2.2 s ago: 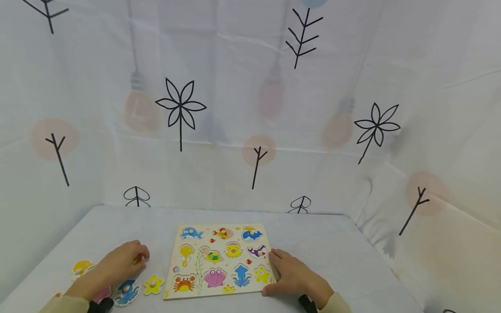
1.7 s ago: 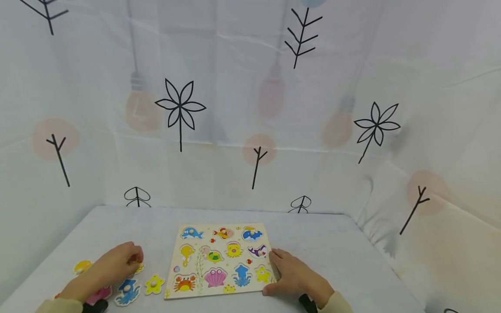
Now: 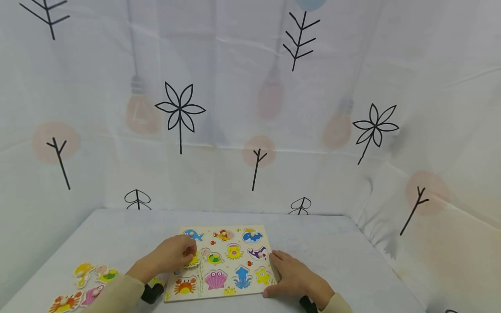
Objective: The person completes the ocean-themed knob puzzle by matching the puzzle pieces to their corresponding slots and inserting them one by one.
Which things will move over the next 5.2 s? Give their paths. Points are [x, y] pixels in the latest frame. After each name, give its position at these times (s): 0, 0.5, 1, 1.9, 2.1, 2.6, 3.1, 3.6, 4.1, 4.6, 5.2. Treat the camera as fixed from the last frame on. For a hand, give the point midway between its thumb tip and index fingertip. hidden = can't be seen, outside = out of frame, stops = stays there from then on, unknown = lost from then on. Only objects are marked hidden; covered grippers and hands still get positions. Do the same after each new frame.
yellow octopus puzzle piece: [192, 259] [214, 257] [228, 256] [236, 254] stops
left hand: [200, 258] [222, 256] [235, 255] [243, 253] [243, 252] [243, 253] [230, 258] [192, 265] [145, 268] [122, 272] [117, 276]

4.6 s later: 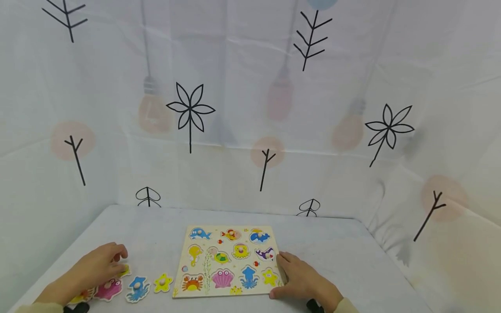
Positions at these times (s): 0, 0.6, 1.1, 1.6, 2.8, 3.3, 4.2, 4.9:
green turtle puzzle piece: [121, 270] [120, 269] [121, 269] [137, 263] [201, 254] [215, 255] [221, 256] [221, 256]
left hand: [132, 267] [127, 270] [127, 270] [143, 264] [208, 252] [220, 253] [227, 256] [228, 257]

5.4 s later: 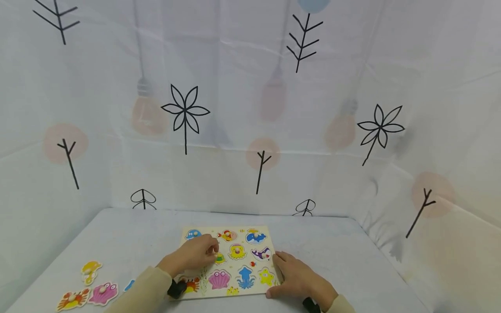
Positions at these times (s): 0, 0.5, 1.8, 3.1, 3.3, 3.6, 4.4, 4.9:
yellow seahorse puzzle piece: [90, 271] [90, 271] hidden [92, 268] [94, 267] [105, 261] [166, 251] [190, 255]
left hand: [222, 257] [196, 263] [119, 267] [96, 271] [98, 270] [110, 265] [173, 253] [194, 254]

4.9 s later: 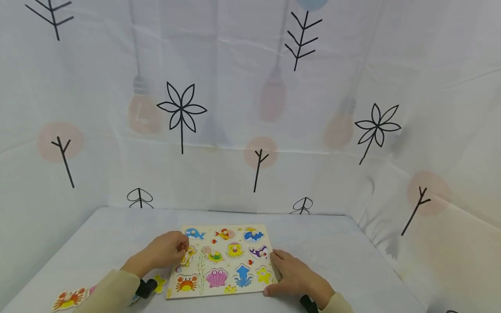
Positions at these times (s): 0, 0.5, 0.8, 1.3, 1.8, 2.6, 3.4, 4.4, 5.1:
yellow starfish puzzle piece: [158, 283] [158, 283] [158, 283] [158, 283] [158, 283] [158, 283] [159, 285] [196, 274] [239, 272]
left hand: [192, 254] [197, 256] [196, 257] [197, 257] [187, 258] [167, 280] [164, 287] [205, 273] [248, 271]

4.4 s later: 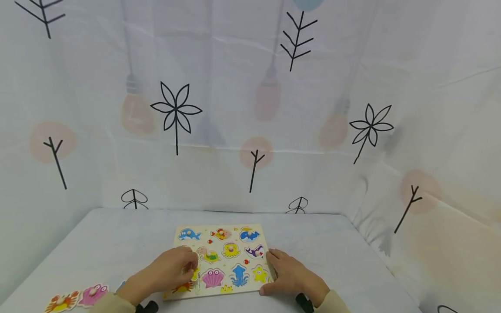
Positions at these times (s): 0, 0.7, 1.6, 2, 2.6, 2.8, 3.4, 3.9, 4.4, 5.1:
yellow starfish puzzle piece: [192, 275] [235, 272] [261, 279] [264, 280] [265, 278] [264, 278] [264, 278] [264, 278] [264, 277] [261, 275]
left hand: [201, 273] [244, 271] [267, 279] [270, 279] [270, 277] [271, 277] [270, 277] [271, 277] [269, 275] [218, 281]

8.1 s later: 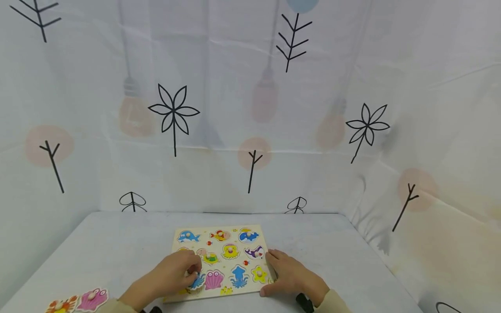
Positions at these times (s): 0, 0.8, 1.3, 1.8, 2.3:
blue squid puzzle piece: [196, 281] [234, 279] [239, 279] stops
left hand: [204, 277] [241, 275] [247, 277] stops

